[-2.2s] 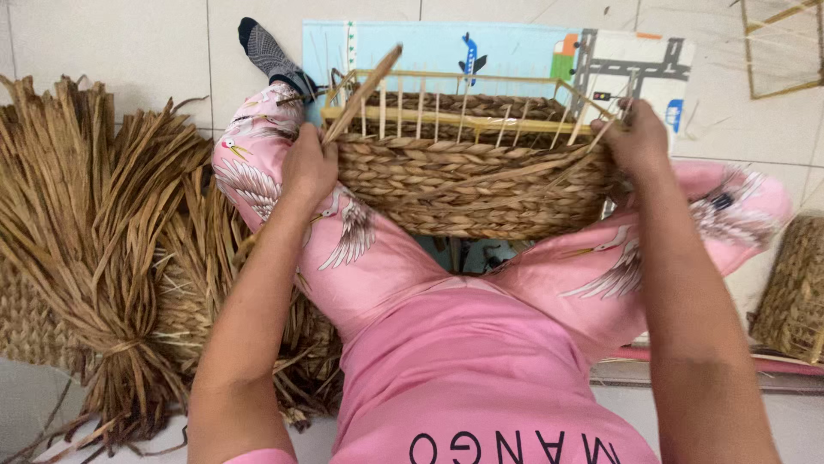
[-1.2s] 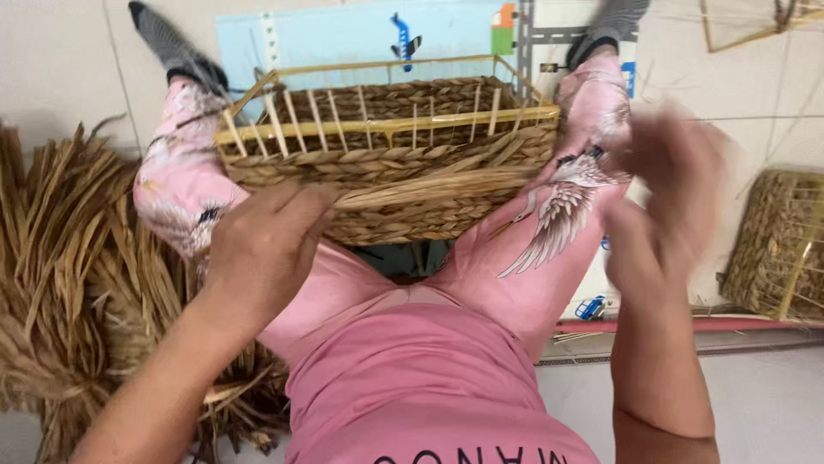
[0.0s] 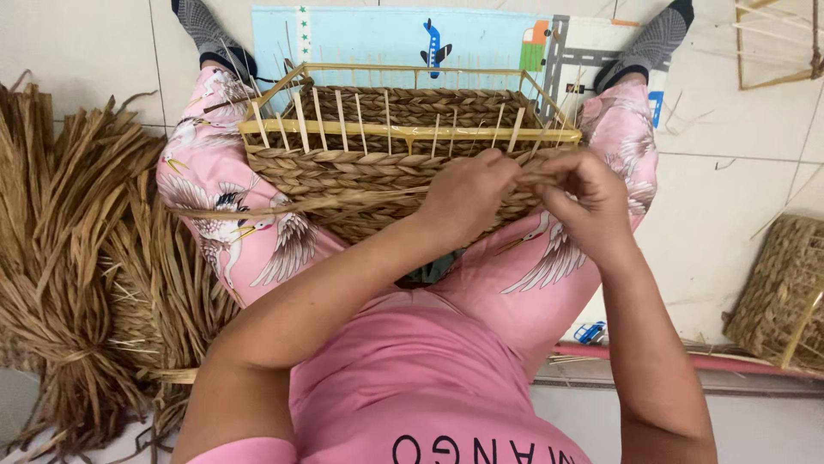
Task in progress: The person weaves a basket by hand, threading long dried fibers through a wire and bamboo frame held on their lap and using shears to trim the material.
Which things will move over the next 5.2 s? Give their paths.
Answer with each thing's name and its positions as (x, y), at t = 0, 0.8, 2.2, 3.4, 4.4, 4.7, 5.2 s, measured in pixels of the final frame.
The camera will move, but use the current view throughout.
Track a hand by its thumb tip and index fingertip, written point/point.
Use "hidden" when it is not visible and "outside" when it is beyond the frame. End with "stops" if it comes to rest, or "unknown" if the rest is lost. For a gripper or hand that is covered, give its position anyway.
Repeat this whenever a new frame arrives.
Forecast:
long dried fiber strand: (354, 200) (359, 214) (348, 193) (354, 205) (376, 138) (474, 192) (366, 224)
left hand: (502, 183)/(513, 177) (506, 169)/(506, 160) (480, 160)/(482, 148) (381, 281)/(392, 252) (499, 186)/(510, 172) (465, 170)/(472, 157) (471, 188)/(484, 161)
right hand: (542, 185)/(544, 179) (532, 190)/(531, 184) (524, 159)/(530, 150) (511, 164)/(520, 159) (509, 159)/(514, 157) (520, 145)/(516, 139) (519, 141)/(519, 135)

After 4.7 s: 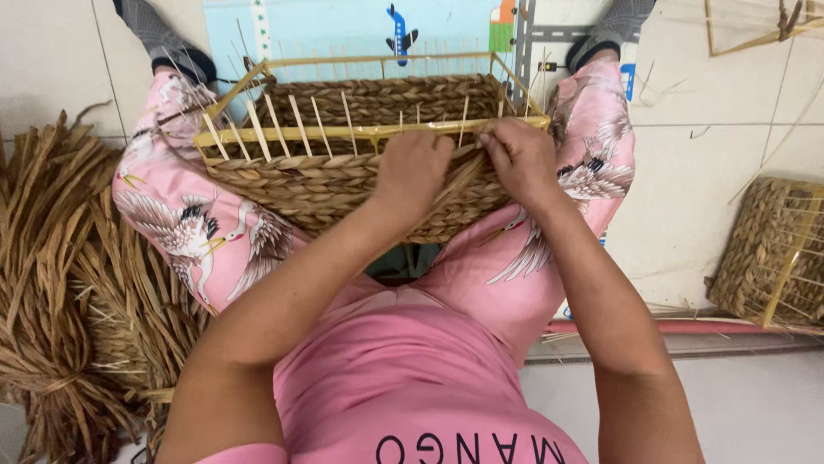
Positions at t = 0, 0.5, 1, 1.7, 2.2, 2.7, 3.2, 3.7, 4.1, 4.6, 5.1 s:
long dried fiber strand: (444, 191) (339, 232) (302, 181) (294, 190) (308, 173) (314, 186) (372, 195) (342, 197) (329, 153) (364, 206) (319, 189)
left hand: (434, 169)/(439, 155) (442, 186)/(452, 157) (425, 158)/(431, 147) (411, 168)/(422, 143) (437, 175)/(445, 146) (450, 157)/(452, 145) (456, 224)/(456, 206) (452, 169)/(458, 151) (435, 142)/(440, 140) (445, 183)/(452, 174) (474, 206)/(475, 188)
right hand: (486, 140)/(481, 134) (485, 135)/(484, 129) (484, 136)/(495, 129) (469, 158)/(466, 147) (476, 154)/(478, 141) (480, 154)/(479, 144) (476, 153)/(476, 145) (482, 155)/(486, 148) (476, 161)/(481, 150) (489, 154)/(481, 138) (463, 155)/(469, 138)

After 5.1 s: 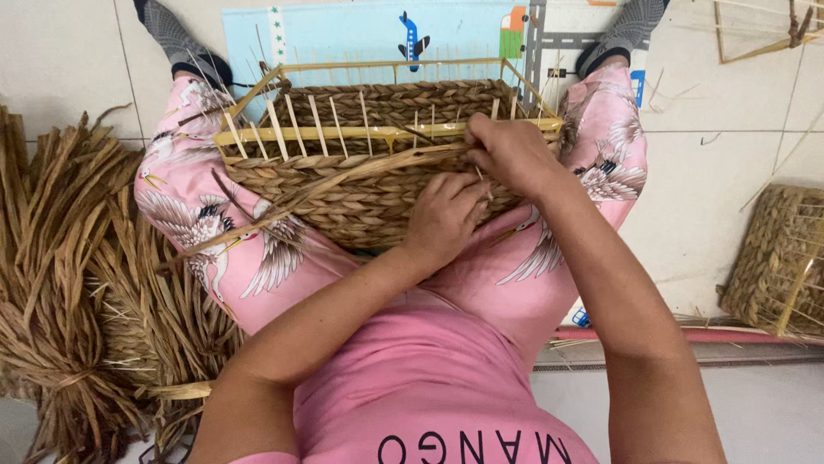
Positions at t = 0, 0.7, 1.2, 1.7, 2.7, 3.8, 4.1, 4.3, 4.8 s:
long dried fiber strand: (328, 184) (321, 201) (307, 196) (329, 206) (305, 256) (306, 197) (289, 202) (295, 190) (295, 166)
left hand: (482, 203)/(484, 184) (456, 204)/(437, 169) (413, 156)/(422, 139) (445, 143)/(456, 113) (418, 180)/(417, 169) (416, 169)/(418, 155) (412, 169)/(413, 163) (415, 167)/(418, 151) (417, 230)/(431, 207)
right hand: (472, 152)/(478, 135) (474, 130)/(470, 127) (460, 157)/(468, 135) (476, 147)/(485, 140) (463, 140)/(462, 139) (460, 141)/(463, 140) (467, 141)/(477, 137) (442, 167)/(439, 150) (445, 155)/(453, 146)

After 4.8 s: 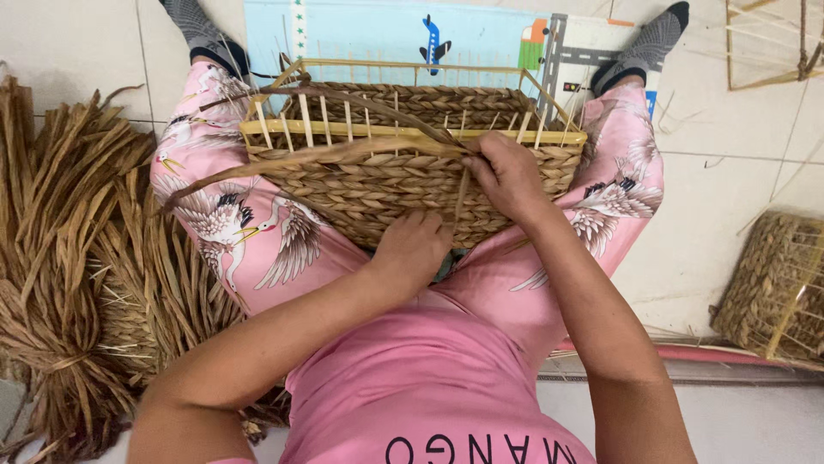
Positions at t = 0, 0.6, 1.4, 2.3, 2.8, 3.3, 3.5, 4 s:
long dried fiber strand: (315, 156) (301, 158) (313, 160) (327, 163) (296, 201) (297, 163) (296, 168) (312, 118)
left hand: (431, 229)/(448, 208) (454, 179)/(448, 169) (419, 162)/(429, 141) (446, 156)/(440, 153) (408, 167)/(416, 157) (414, 166)/(423, 144) (400, 168)/(407, 151) (399, 177)/(397, 164)
right hand: (466, 158)/(475, 149) (452, 158)/(456, 151) (468, 146)/(470, 142) (457, 163)/(457, 155) (450, 156)/(448, 150) (450, 153)/(452, 147) (450, 149)/(461, 145) (435, 160)/(439, 153)

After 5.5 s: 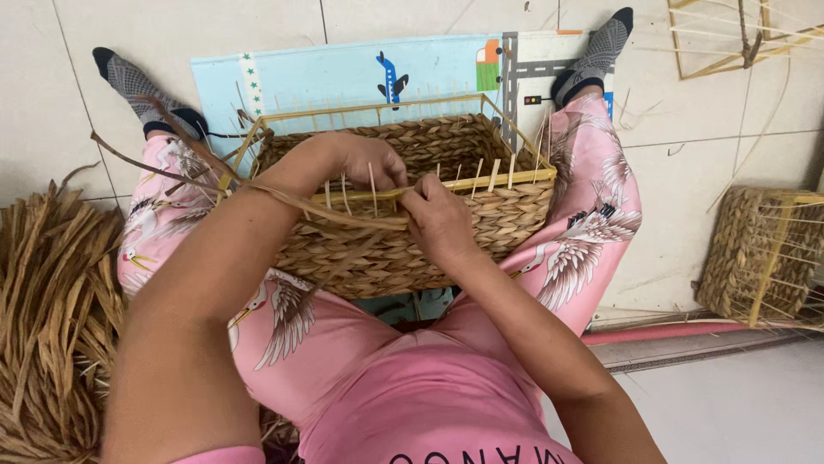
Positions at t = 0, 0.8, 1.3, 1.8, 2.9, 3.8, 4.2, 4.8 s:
long dried fiber strand: (283, 197) (349, 249) (349, 249) (342, 265) (398, 262) (293, 264) (292, 266) (234, 272)
left hand: (389, 193)/(400, 192) (306, 138)/(302, 135) (261, 131)/(250, 111) (411, 159)/(408, 186) (378, 316)/(384, 306) (389, 227)/(375, 219) (413, 230)/(413, 238) (364, 207)/(367, 202)
right hand: (406, 208)/(407, 200) (416, 234)/(421, 227) (442, 212)/(444, 206) (408, 202)/(394, 190) (400, 381)/(368, 355) (427, 193)/(403, 180) (423, 193)/(404, 183) (389, 212)/(387, 198)

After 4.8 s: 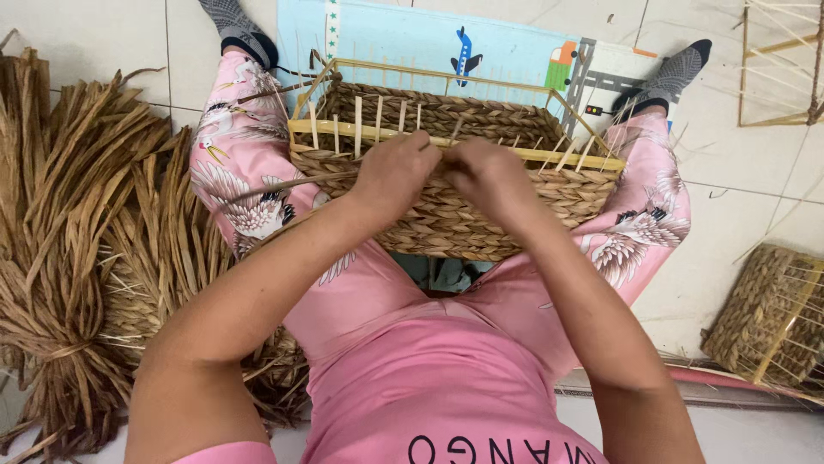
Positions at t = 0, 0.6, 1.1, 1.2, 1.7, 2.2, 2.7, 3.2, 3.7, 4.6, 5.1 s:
rectangular woven basket with yellow frame: (451, 161) (447, 163) (449, 162) (453, 160) (457, 160) (460, 158) (485, 161) (506, 168) (496, 176) (501, 167) (507, 167)
long dried fiber strand: (315, 180) (348, 204) (302, 186) (289, 189) (314, 180) (366, 205) (366, 205) (366, 205) (420, 224) (382, 243) (381, 243)
left hand: (422, 167)/(427, 162) (447, 160)/(442, 146) (422, 171)/(429, 147) (418, 162)/(422, 150) (410, 163)/(408, 150) (318, 144)/(298, 131) (341, 158)/(326, 144) (370, 166)/(351, 149) (432, 189)/(436, 182) (204, 227)/(199, 231) (220, 210)/(221, 207)
right hand: (447, 176)/(449, 162) (459, 173)/(466, 164) (451, 171)/(443, 164) (452, 166)/(446, 158) (452, 153)/(450, 149) (489, 135)/(491, 124) (504, 152)/(505, 146) (519, 153)/(524, 147) (495, 180)/(502, 173) (543, 166)/(544, 166) (542, 166)/(543, 160)

